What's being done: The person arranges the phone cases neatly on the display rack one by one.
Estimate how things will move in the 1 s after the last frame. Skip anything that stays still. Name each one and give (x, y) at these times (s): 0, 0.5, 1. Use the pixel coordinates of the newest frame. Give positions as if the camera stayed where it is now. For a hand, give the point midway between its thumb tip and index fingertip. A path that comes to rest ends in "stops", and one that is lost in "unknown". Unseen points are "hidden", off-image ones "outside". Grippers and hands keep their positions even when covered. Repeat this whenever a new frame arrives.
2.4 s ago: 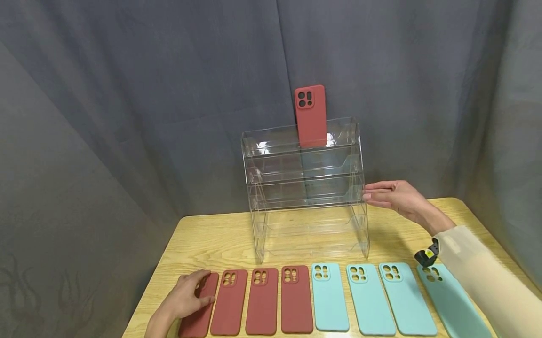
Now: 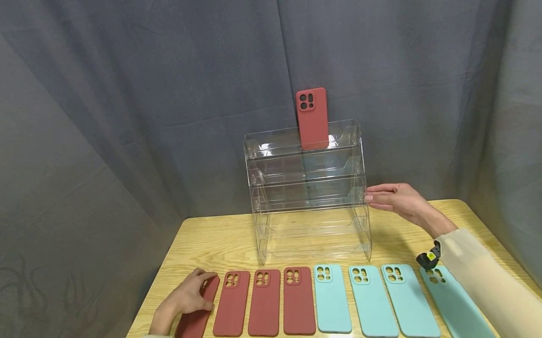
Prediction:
red phone case: (197, 308) (197, 306) (203, 290)
left hand: (221, 284) (220, 281) (223, 264)

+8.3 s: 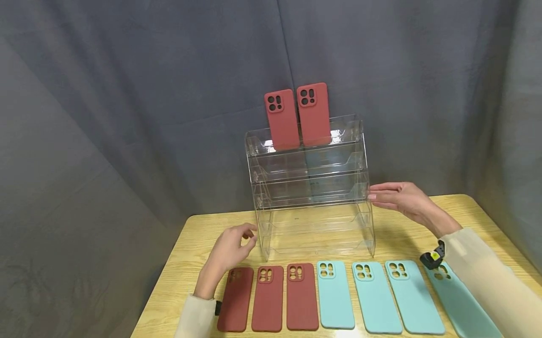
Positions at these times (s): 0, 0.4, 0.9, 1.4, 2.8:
left hand: (259, 230) (255, 264) (254, 275) stops

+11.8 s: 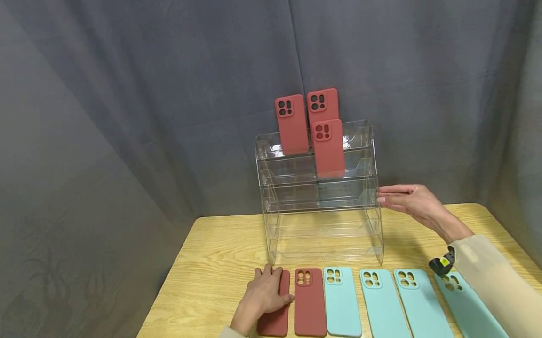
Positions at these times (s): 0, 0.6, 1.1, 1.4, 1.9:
red phone case: (274, 303) (273, 304) (273, 293) (274, 284) (284, 247)
left hand: (288, 274) (286, 275) (283, 264) (285, 254) (292, 221)

